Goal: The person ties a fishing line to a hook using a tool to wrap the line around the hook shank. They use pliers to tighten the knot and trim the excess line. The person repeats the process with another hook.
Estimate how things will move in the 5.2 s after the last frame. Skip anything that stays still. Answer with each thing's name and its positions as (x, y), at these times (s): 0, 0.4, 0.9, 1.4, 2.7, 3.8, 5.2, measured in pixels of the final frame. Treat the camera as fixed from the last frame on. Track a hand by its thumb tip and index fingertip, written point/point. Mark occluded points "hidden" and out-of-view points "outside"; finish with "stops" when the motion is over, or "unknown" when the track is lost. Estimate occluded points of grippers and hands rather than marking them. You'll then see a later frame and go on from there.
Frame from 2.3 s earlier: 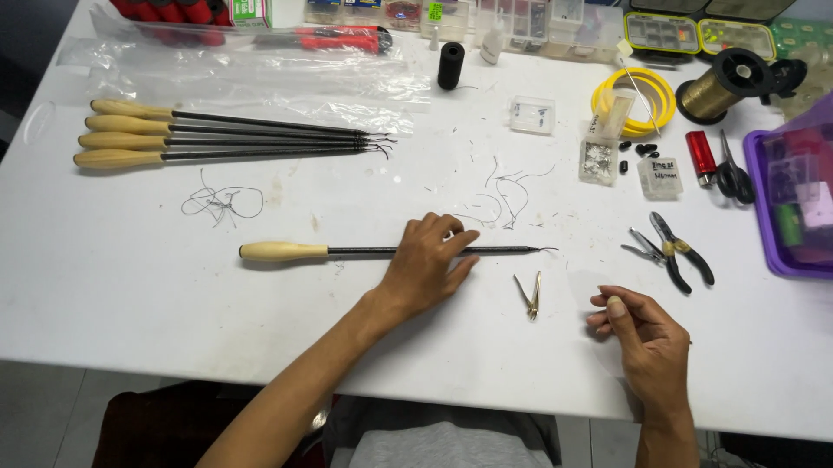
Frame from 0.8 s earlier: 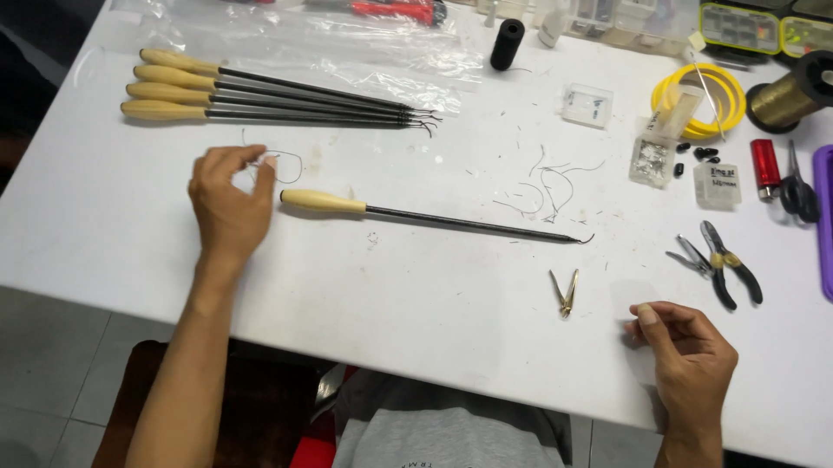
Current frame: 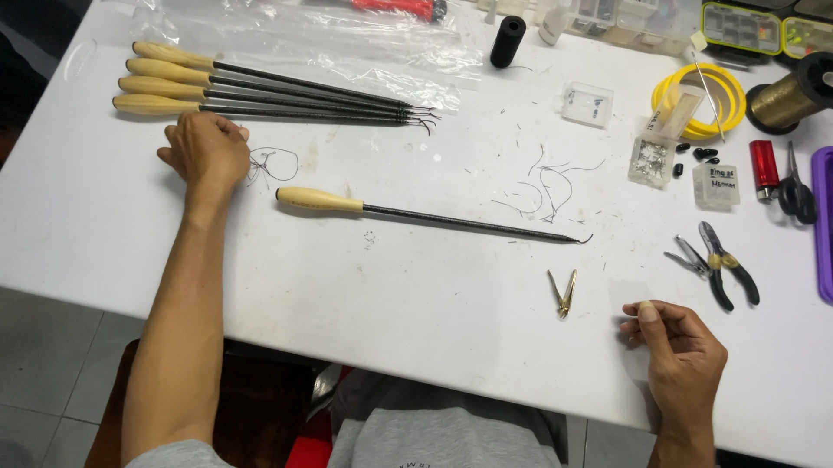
tangled dark thread: (265, 165) (263, 160) (263, 164) (263, 162) (227, 164) (384, 140) (571, 268)
left hand: (225, 141)/(244, 144) (239, 97)/(242, 103) (243, 140)/(221, 145) (234, 106)/(236, 115) (403, 133)/(403, 136) (643, 147)/(615, 125) (252, 217)/(234, 252)
right hand: (645, 307)/(637, 310) (645, 303)/(636, 306) (631, 291)/(620, 292) (651, 284)/(642, 286) (626, 268)/(618, 265) (703, 168)/(700, 117) unknown

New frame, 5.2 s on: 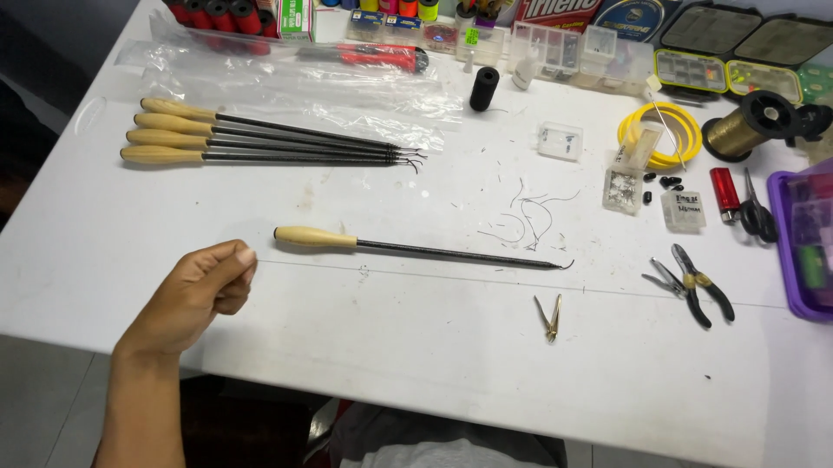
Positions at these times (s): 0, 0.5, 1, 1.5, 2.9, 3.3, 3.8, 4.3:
tangled dark thread: (547, 286) (593, 312) (626, 330) (590, 348) (585, 357) (577, 355) (583, 362) (573, 355)
left hand: (250, 252)/(233, 287) (144, 274)/(144, 309) (418, 267)/(420, 249) (582, 325)/(585, 335) (563, 341)/(568, 334) (563, 346)/(567, 343) (565, 348)/(569, 344) (558, 344)/(558, 344)

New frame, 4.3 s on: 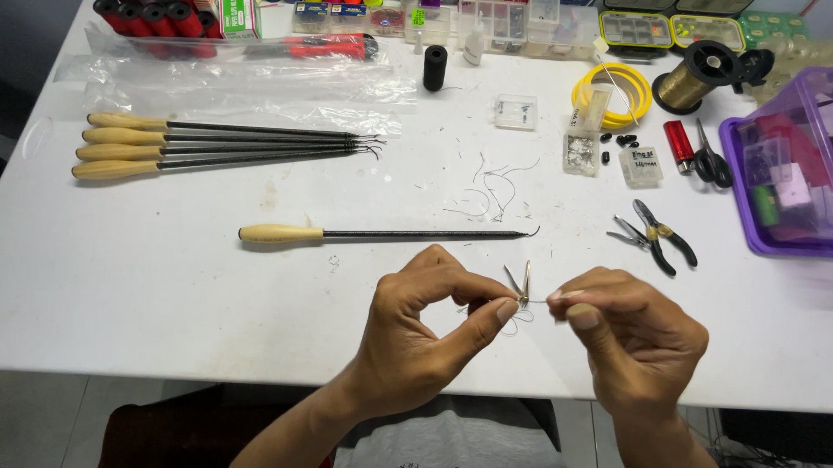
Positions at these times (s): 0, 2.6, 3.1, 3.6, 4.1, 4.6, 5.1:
tangled dark thread: (521, 315) (181, 207) stops
long thin fishing line: hidden hidden (611, 338) (618, 359) (629, 363) (646, 366) (603, 354)
gold nail clipper: (521, 286) (521, 286) (521, 286) (521, 286) (521, 286) (513, 284) (589, 245)
left hand: (512, 308)/(512, 308) outside (398, 302)/(399, 324) (495, 306)/(491, 312) (528, 301)/(501, 311) (506, 313)/(494, 319) (513, 278)/(501, 284)

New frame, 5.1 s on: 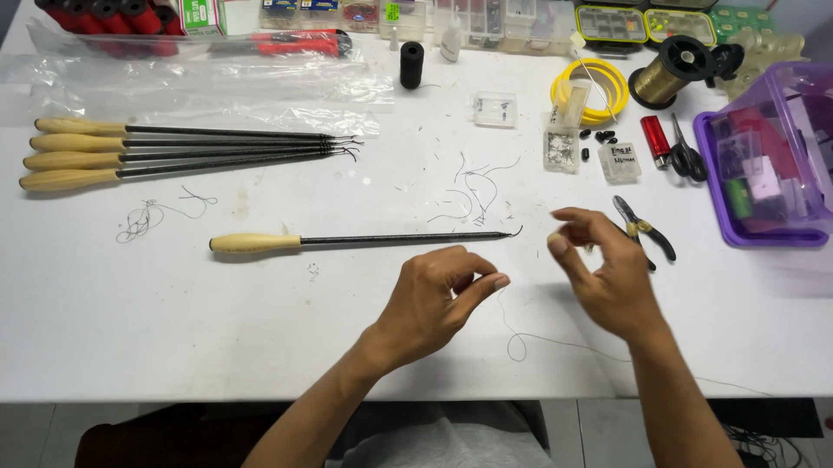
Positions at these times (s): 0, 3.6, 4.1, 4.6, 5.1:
black rod with wooden handle: (364, 239) (361, 241) (368, 237) (379, 271) (432, 360)
long thin fishing line: (599, 354) (686, 310) (674, 299) (615, 273) (690, 307)
left hand: (505, 280)/(493, 286) (456, 240)/(447, 221) (445, 222)/(451, 228) (456, 234)/(456, 226) (482, 305)/(487, 316)
right hand: (552, 242)/(554, 217) outside (777, 164)/(755, 176) (646, 235)/(634, 229) (559, 304)/(558, 293)

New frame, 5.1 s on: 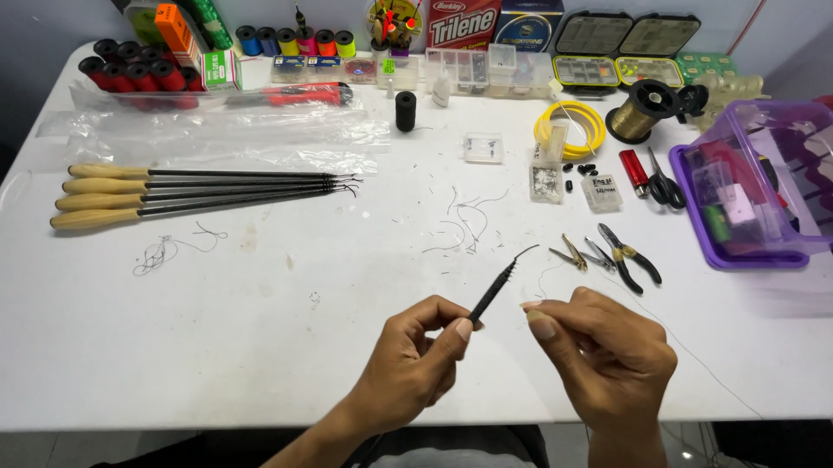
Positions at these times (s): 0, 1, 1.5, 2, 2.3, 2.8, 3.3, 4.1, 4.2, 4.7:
black rod with wooden handle: (423, 377) (434, 382) (318, 266) (288, 234) (293, 230) (408, 378) (447, 385) stops
long thin fishing line: (657, 319) (627, 294) (610, 283) (602, 284) (603, 292) (636, 311) (614, 304) stops
left hand: (468, 322)/(475, 333) (485, 332)/(491, 324) (298, 126)/(309, 138) (156, 35)/(188, 54) (198, 45)/(227, 57) (457, 306)/(462, 304) (488, 351)/(475, 324) (486, 352)/(475, 308) (486, 352)/(476, 307) (488, 350)/(488, 311)
right hand: (534, 317)/(534, 308) (515, 342)/(509, 336) (438, 400)/(436, 374) (393, 428)/(393, 422) (387, 448)/(382, 419) (550, 314)/(552, 260) (519, 347)/(524, 333) (526, 349)/(533, 340) stops

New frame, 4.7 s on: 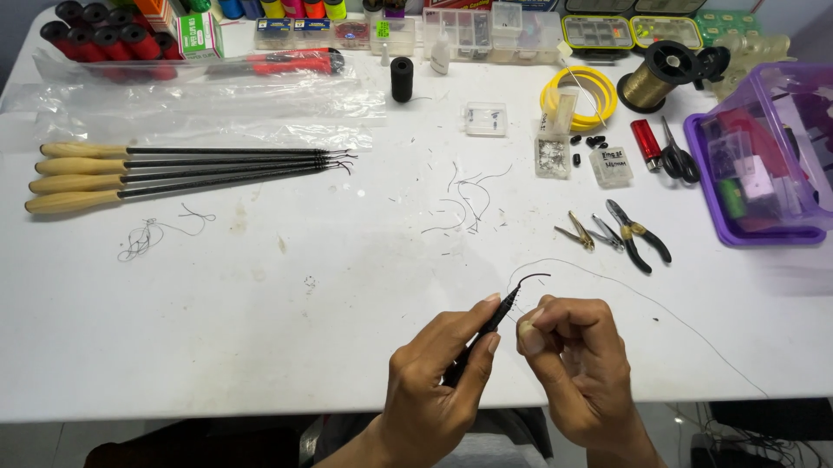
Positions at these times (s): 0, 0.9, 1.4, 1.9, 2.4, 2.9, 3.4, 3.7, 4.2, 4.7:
left hand: (491, 341)/(491, 299) (479, 329)/(513, 307) (484, 331)/(517, 317) (496, 310)/(498, 308) (491, 306)/(490, 299) (493, 313)/(491, 305) (495, 308)/(496, 303) (495, 307)/(495, 304) (501, 314)/(500, 310) (502, 313)/(502, 310)
right hand: (534, 337)/(541, 329) (531, 333)/(522, 286) (521, 316)/(512, 303) (518, 306)/(515, 292) (541, 315)/(553, 285) (547, 324)/(549, 303) (533, 319)/(530, 311) (535, 320)/(532, 315) (542, 320)/(543, 327) (544, 323)/(542, 325)

